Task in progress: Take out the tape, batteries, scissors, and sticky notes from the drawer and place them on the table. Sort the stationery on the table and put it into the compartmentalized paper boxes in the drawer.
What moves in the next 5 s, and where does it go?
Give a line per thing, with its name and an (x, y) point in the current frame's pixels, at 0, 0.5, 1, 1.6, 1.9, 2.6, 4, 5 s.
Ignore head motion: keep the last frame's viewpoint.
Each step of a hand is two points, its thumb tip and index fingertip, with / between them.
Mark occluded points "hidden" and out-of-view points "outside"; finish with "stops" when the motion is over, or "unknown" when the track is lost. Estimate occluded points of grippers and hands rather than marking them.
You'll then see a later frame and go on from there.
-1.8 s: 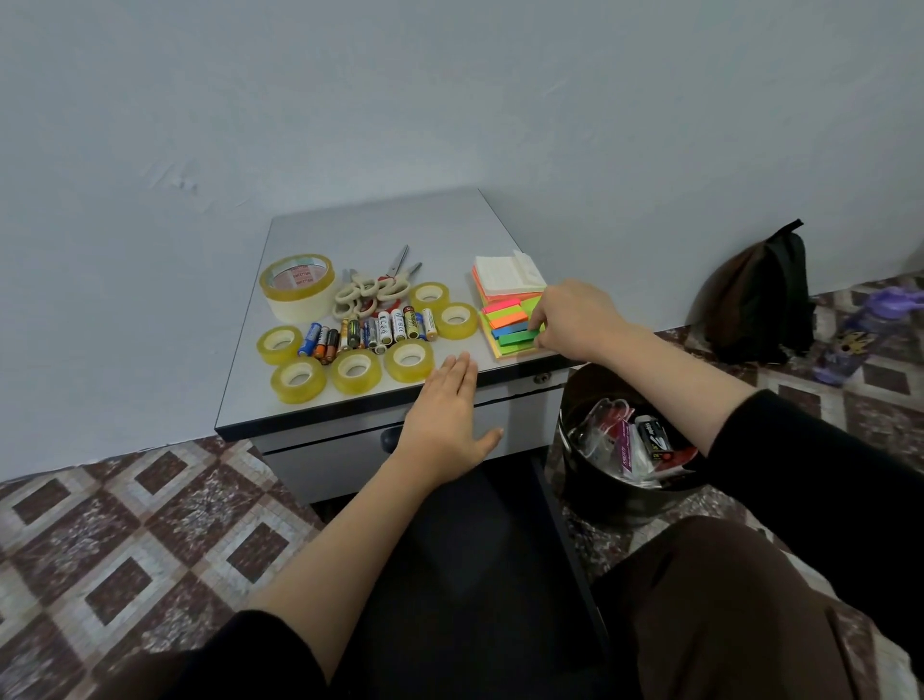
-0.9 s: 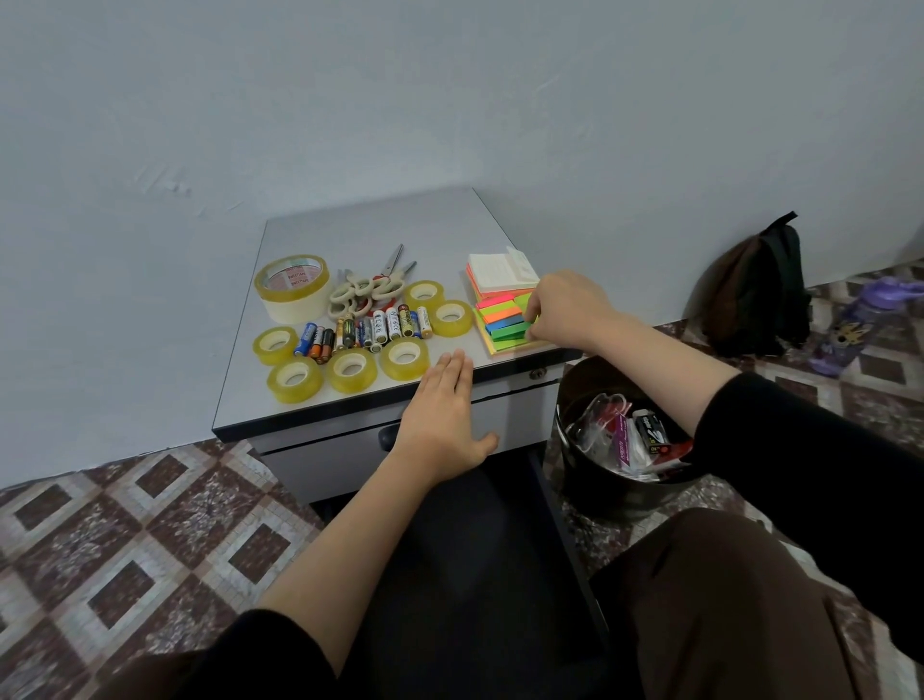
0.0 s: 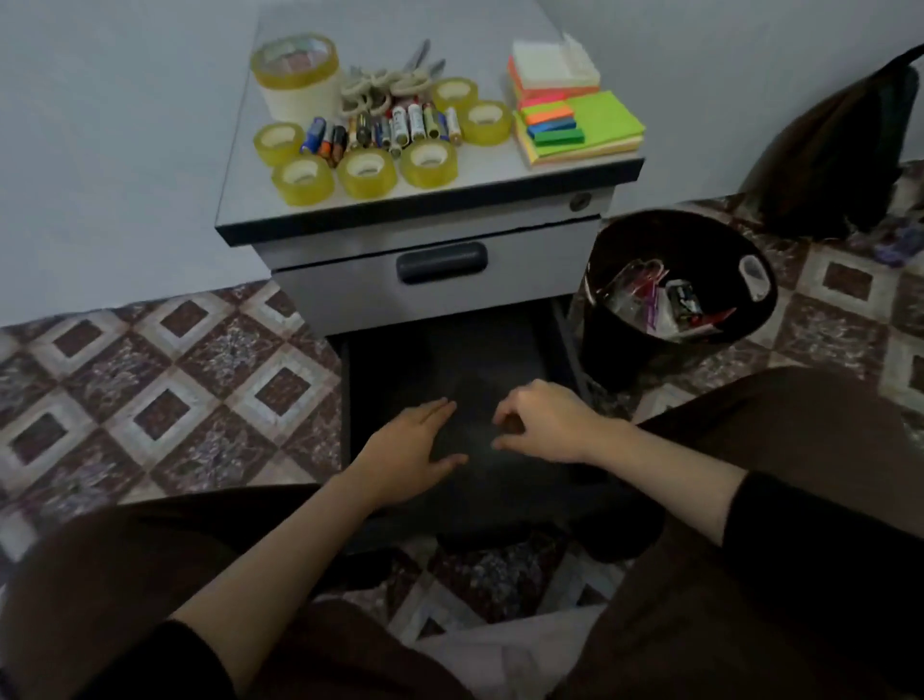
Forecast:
empty dark drawer with grey front: (465, 411) (462, 434) (464, 400) (460, 366) (455, 366) (459, 365) (458, 330) (450, 335)
grey drawer with cardboard compartments: (442, 277) (442, 277) (442, 277) (442, 277) (442, 277) (442, 277) (432, 238) (437, 254)
left hand: (470, 454)/(459, 389) (467, 550)/(475, 483) (460, 488)/(463, 436) (446, 412)/(435, 372) (441, 425)/(442, 401) (435, 389)/(446, 404) (409, 263)/(430, 274) (405, 254)/(430, 286)
right hand: (485, 439)/(488, 417) (503, 539)/(473, 482) (492, 480)/(465, 430) (481, 409)/(470, 355) (474, 382)/(483, 388) (483, 379)/(485, 397) (480, 321)/(478, 341) (469, 231)/(466, 272)

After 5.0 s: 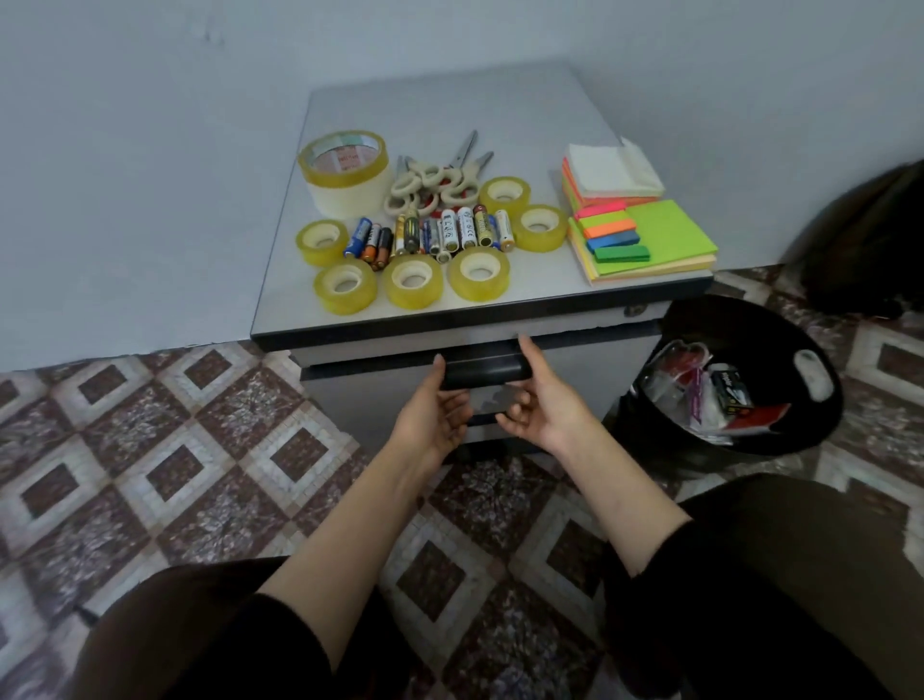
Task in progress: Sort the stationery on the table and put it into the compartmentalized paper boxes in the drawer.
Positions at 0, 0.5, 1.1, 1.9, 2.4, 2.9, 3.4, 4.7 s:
grey drawer with cardboard compartments: (482, 372) (494, 458) (491, 459) (499, 511) (498, 498) stops
left hand: (443, 355)/(468, 391) (458, 512)/(484, 562) (504, 549)/(487, 472) (492, 642)/(492, 592) (467, 498)/(463, 444) (453, 473)/(455, 450) (349, 296)/(331, 272) (341, 313)/(327, 293)
right hand: (513, 336)/(507, 379) (537, 489)/(531, 534) (501, 561)/(481, 484) (521, 643)/(491, 588) (509, 485)/(487, 464) (504, 442)/(495, 441) (517, 246)/(509, 247) (559, 212)/(547, 210)

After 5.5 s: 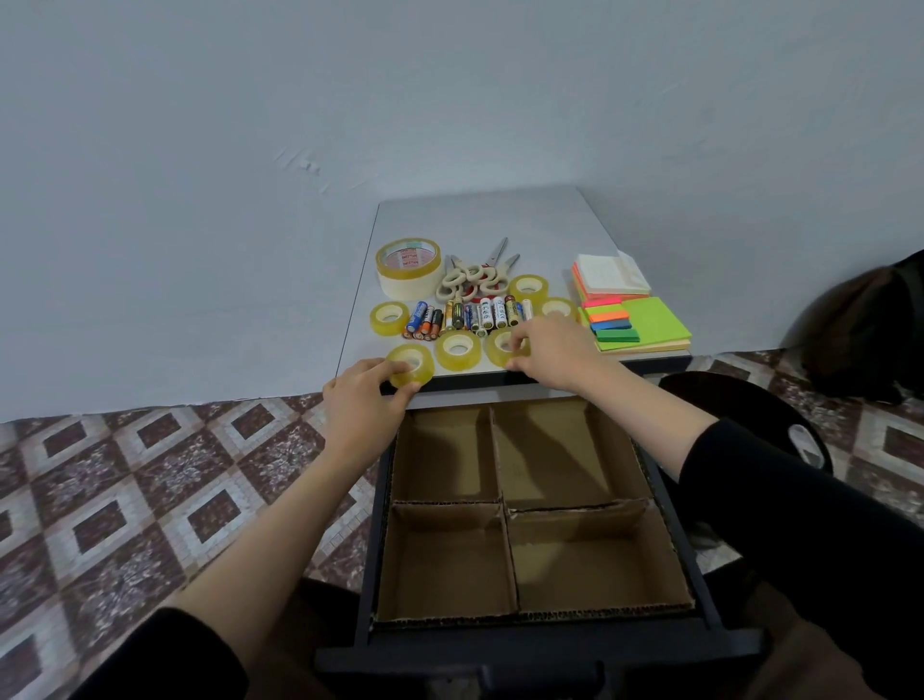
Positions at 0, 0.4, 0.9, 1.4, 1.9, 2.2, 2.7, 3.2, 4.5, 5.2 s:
small yellow tape roll: (410, 365) (504, 440) (579, 476) (586, 486) hidden hidden hidden hidden hidden hidden
small yellow tape roll: (505, 346) (556, 407) (633, 436) (613, 449) (583, 486) stops
left hand: (415, 382)/(405, 366) (498, 467)/(500, 444) (572, 490)/(577, 478) (567, 473)/(564, 458) (532, 471)/(508, 422) (530, 471)/(512, 422) (529, 471)/(513, 424) (526, 469)/(512, 425) (406, 335)/(415, 289) (418, 319)/(425, 275)
right hand: (502, 357)/(510, 344) (559, 422)/(557, 409) (641, 453)/(637, 442) (622, 460)/(611, 446) (597, 462)/(586, 470) (594, 465)/(587, 462) (596, 465)/(588, 472) (587, 466)/(587, 467) (506, 326)/(499, 288) (504, 328)/(500, 292)

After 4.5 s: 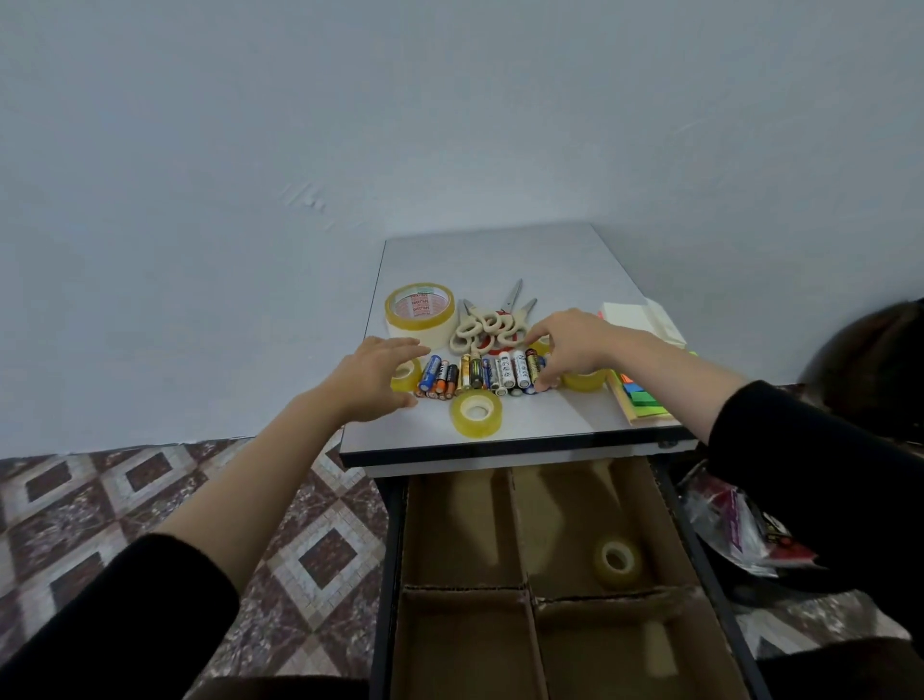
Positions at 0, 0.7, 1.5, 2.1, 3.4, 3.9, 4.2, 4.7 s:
blue battery: (430, 374) (432, 364) (452, 619) (460, 683) outside stops
gold and red battery: (534, 368) (534, 365) (525, 548) (490, 560) outside outside outside outside
left hand: (419, 395)/(428, 342) (432, 376)/(439, 327) (458, 608)/(464, 577) (454, 673)/(470, 660) (414, 561)/(408, 522) (427, 562)/(408, 515) stops
right hand: (529, 384)/(518, 339) (526, 385)/(519, 343) (518, 545)/(502, 518) (486, 564)/(474, 548) outside/(451, 684) (457, 696)/(450, 686) (451, 687)/(449, 683) (455, 679)/(455, 677)

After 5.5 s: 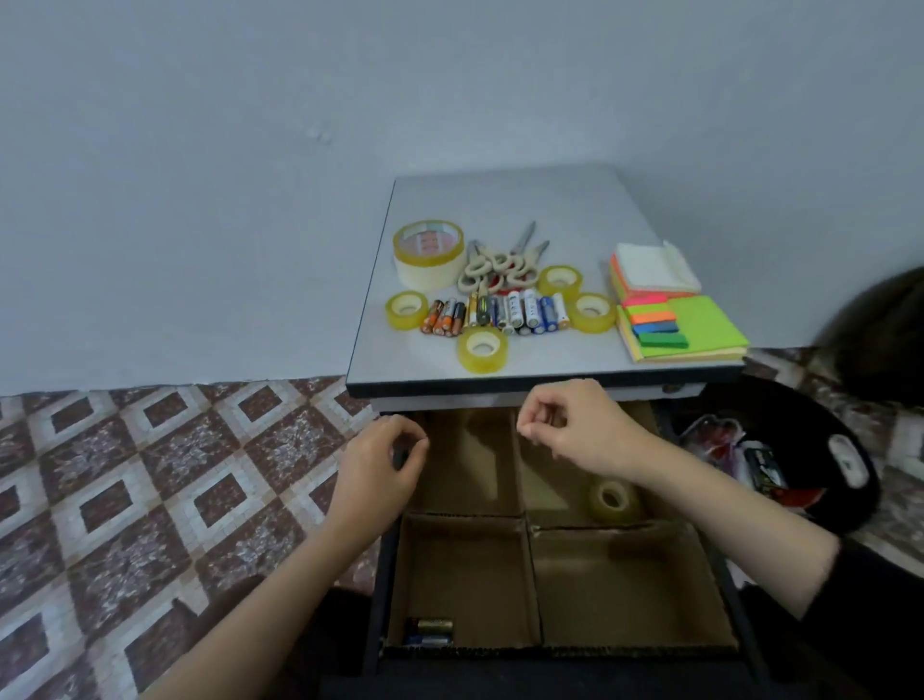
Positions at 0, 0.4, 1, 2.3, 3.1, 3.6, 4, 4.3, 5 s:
orange and black battery: (433, 315) (433, 315) (434, 313) (438, 312) (438, 316) (438, 303) (458, 505) (448, 570) (435, 607)
white battery with black lettering: (531, 307) (531, 307) (529, 309) (538, 301) (543, 295) (541, 303) (518, 439) (500, 499) (486, 489)
left hand: (425, 440)/(429, 435) (436, 318)/(436, 296) (451, 331)/(465, 280) (443, 328)/(453, 273) (452, 344)/(458, 288) (454, 328)/(446, 282) (462, 508)/(464, 489) (457, 577)/(461, 556) (440, 573)/(451, 575)
right hand: (517, 427)/(519, 435) (542, 313)/(537, 286) (521, 326)/(517, 286) (524, 319)/(522, 278) (527, 315)/(529, 277) (541, 332)/(523, 289) (516, 443)/(494, 413) (497, 505)/(487, 486) (485, 499)/(475, 483)

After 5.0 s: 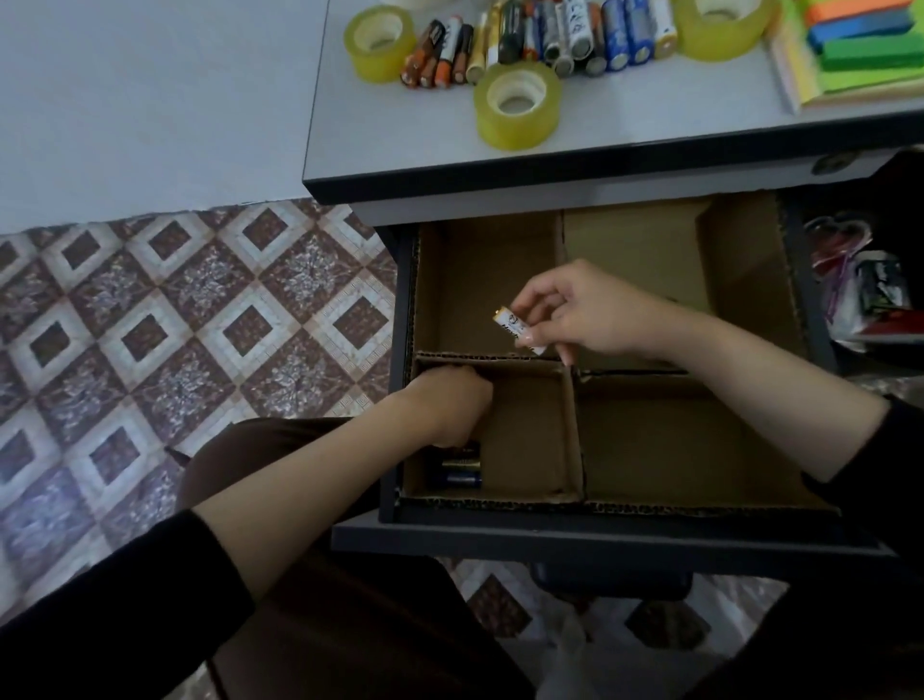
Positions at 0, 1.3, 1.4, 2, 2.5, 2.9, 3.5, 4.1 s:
white battery with black lettering: (518, 329) (457, 435) stops
left hand: (464, 417)/(477, 417) (421, 317)/(423, 267) (421, 318)/(422, 266) (432, 315)/(423, 267) (417, 301)/(403, 255) (405, 123)/(407, 104) (486, 66)/outside (495, 67)/outside
right hand: (516, 340)/(504, 321) (478, 426)/(460, 411) (475, 429)/(460, 407) (477, 439)/(461, 406) (502, 381)/(492, 399) (663, 53)/(658, 47) (569, 52)/outside (567, 43)/outside

